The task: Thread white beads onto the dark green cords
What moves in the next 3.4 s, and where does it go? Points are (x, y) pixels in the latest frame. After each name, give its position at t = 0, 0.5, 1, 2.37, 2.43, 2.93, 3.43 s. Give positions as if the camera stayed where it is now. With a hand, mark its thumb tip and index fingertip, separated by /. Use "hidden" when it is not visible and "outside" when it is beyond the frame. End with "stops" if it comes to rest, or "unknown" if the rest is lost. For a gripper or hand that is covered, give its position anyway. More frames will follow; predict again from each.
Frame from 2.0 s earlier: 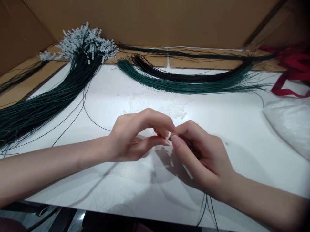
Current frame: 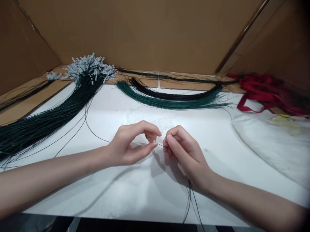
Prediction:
thin dark cord: (190, 186) (188, 172) (242, 212) (246, 200) (251, 193) (296, 212) hidden
left hand: (154, 148)/(160, 137) (153, 142)/(157, 132) (155, 142)/(157, 131) (155, 144)/(158, 133) stops
right hand: (169, 135)/(168, 145) (178, 117)/(179, 123) outside/(202, 195) (254, 224)/(226, 206) (256, 218)/(233, 200) outside/(289, 203) unknown

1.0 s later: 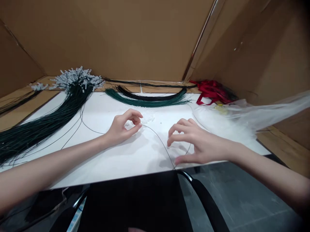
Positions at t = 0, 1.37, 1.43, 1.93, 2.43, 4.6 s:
thin dark cord: (188, 150) (196, 150) (199, 147) (217, 150) hidden (305, 132)
right hand: (173, 164)/(171, 150) (202, 164)/(185, 155) (204, 161)/(190, 152) (224, 154)/(214, 146) unknown

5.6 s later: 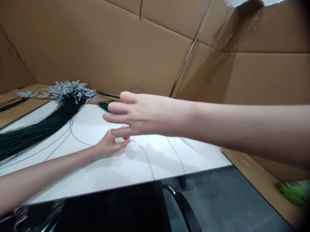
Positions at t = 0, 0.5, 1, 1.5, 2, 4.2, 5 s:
thin dark cord: (173, 148) (172, 142) (156, 156) (136, 160) (130, 155) (212, 77) hidden
left hand: (129, 139)/(131, 136) (129, 139)/(132, 135) (129, 144)/(134, 138) (127, 142)/(130, 142) (128, 143)/(135, 139) stops
right hand: (130, 127)/(125, 129) (143, 117)/(125, 116) (114, 139)/(92, 146) (137, 127)/(134, 129) (138, 123)/(154, 118) (227, 73)/(241, 80) unknown

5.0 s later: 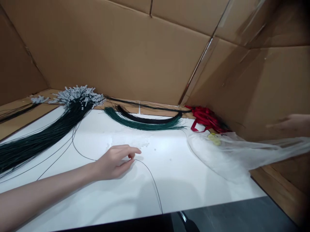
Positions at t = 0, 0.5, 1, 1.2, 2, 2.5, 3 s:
long dark green cord: (136, 159) (134, 157) (133, 153) (134, 153) (134, 153) (145, 165) hidden
thin dark cord: hidden hidden (149, 104) (148, 101) (131, 93) (141, 133) (143, 136)
left hand: (131, 160)/(139, 154) (131, 159)/(139, 153) (131, 153)/(137, 147) (132, 155)/(137, 147) (131, 154)/(137, 144) (131, 161)/(137, 159) unknown

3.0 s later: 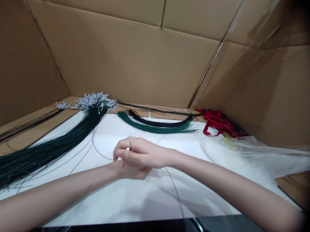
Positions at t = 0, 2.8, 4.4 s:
thin dark cord: (162, 138) hidden (181, 182)

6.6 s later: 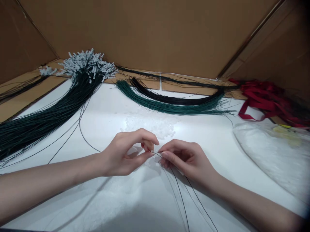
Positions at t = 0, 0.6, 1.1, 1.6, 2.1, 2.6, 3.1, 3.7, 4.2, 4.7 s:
thin dark cord: (192, 188) (188, 190) (189, 188) (188, 187) (189, 187) (189, 187) (187, 188) stops
left hand: (151, 153)/(156, 146) (152, 152)/(157, 147) (151, 153)/(156, 147) (151, 154)/(156, 147) (152, 157)/(162, 155) (153, 156)/(161, 155) (154, 156)/(164, 153) (153, 156)/(169, 153) (152, 153)/(165, 147) (152, 157)/(167, 150)
right hand: (162, 153)/(160, 157) (159, 155)/(161, 157) (162, 154)/(161, 158) (160, 160)/(161, 158) (162, 153)/(164, 154) (162, 153)/(164, 152) (161, 159)/(166, 155) (161, 163)/(164, 158) (162, 158)/(165, 153) (161, 160)/(166, 159)

